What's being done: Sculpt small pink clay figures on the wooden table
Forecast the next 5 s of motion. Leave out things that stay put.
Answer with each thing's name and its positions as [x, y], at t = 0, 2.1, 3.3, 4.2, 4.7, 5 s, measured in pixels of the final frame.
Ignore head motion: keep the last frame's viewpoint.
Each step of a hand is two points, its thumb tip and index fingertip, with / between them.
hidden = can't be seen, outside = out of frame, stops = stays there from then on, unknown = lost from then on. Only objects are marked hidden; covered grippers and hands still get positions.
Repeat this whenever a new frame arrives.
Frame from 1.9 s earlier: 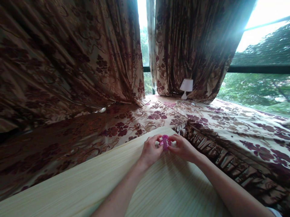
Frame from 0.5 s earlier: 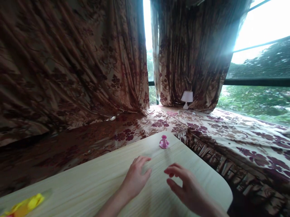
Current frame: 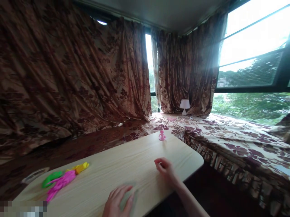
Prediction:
left hand: [133, 196]/[132, 188] [139, 187]/[140, 183] [159, 134]/[155, 127] [160, 132]/[159, 128] [160, 132]/[161, 131] [160, 132]/[161, 130]
right hand: [158, 164]/[154, 163] [171, 147]/[168, 145] [162, 133]/[161, 133] [162, 132]/[161, 132] [162, 131]/[161, 131] [162, 132]/[162, 129]

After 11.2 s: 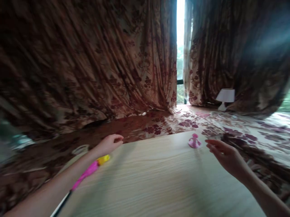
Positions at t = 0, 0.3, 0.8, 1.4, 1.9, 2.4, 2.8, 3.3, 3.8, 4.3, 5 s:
large bright pink clay lump: [89, 172] [89, 172] [86, 168] [143, 181] [145, 187] [148, 184] [144, 182] [150, 188] [147, 182] [146, 183] [149, 190]
left hand: [124, 142]/[125, 139] [84, 163]/[84, 163] [80, 180]/[76, 178] [134, 199]/[145, 197] [133, 212]/outside [135, 213]/[143, 213] [134, 214]/[136, 196] [141, 207]/[148, 216] [139, 213]/[142, 198] outside/[137, 195] [137, 214]/[140, 206]
right hand: [208, 147]/[205, 143] [176, 200]/[173, 189] [174, 207]/[171, 198] [141, 216]/[135, 203] outside/[143, 210] [144, 214]/[139, 210] [151, 207]/[144, 199] [150, 202]/[147, 215] [152, 200]/[146, 209] [153, 201]/[149, 199] [152, 202]/[147, 207]

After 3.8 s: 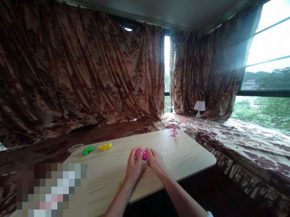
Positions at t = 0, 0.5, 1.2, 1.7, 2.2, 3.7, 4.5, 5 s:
large bright pink clay lump: [143, 156] [142, 156] [144, 160] [139, 158] [137, 159] [139, 158] [148, 157] [143, 155]
left hand: [142, 152]/[143, 150] [142, 153]/[140, 149] [142, 152]/[142, 152] [136, 151]/[137, 151] [130, 149]/[141, 150] [133, 150]/[138, 151] [140, 151]/[150, 154] [148, 159]/[145, 149]
right hand: [148, 149]/[145, 156] [149, 150]/[146, 152] [148, 151]/[145, 156] [145, 155]/[141, 149] [133, 160]/[130, 153] [139, 162]/[135, 154] [145, 157]/[144, 153] [150, 151]/[143, 151]

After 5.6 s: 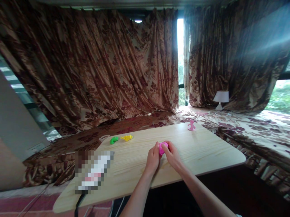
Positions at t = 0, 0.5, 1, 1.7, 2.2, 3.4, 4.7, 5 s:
left hand: [159, 144]/[163, 154] [163, 145]/[163, 144] [165, 147]/[165, 150] [163, 148]/[164, 148] [155, 144]/[157, 152] [163, 147]/[164, 145] [163, 148]/[163, 151] [161, 146]/[159, 146]
right hand: [164, 145]/[162, 147] [169, 141]/[165, 144] [167, 143]/[166, 152] [166, 143]/[165, 150] [161, 151]/[160, 150] [168, 143]/[164, 143] [164, 155]/[163, 151] [165, 148]/[162, 150]

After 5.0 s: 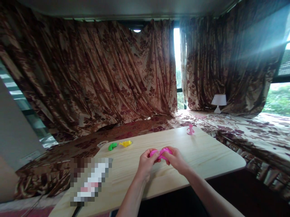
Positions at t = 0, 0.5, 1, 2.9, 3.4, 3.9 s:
large bright pink clay lump: [165, 153] [159, 157] [168, 161] hidden hidden [162, 155]
small bright pink clay piece: hidden hidden [152, 157] hidden [133, 158] [133, 158]
left hand: [160, 152]/[158, 152] [160, 154]/[159, 154] [157, 159]/[158, 159] [141, 148]/[139, 142] [154, 146]/[161, 148] [161, 149]/[163, 147]
right hand: [164, 153]/[162, 156] [162, 160]/[158, 155] [164, 160]/[165, 166] [163, 140]/[166, 150] [153, 153]/[150, 147] [163, 145]/[161, 142]

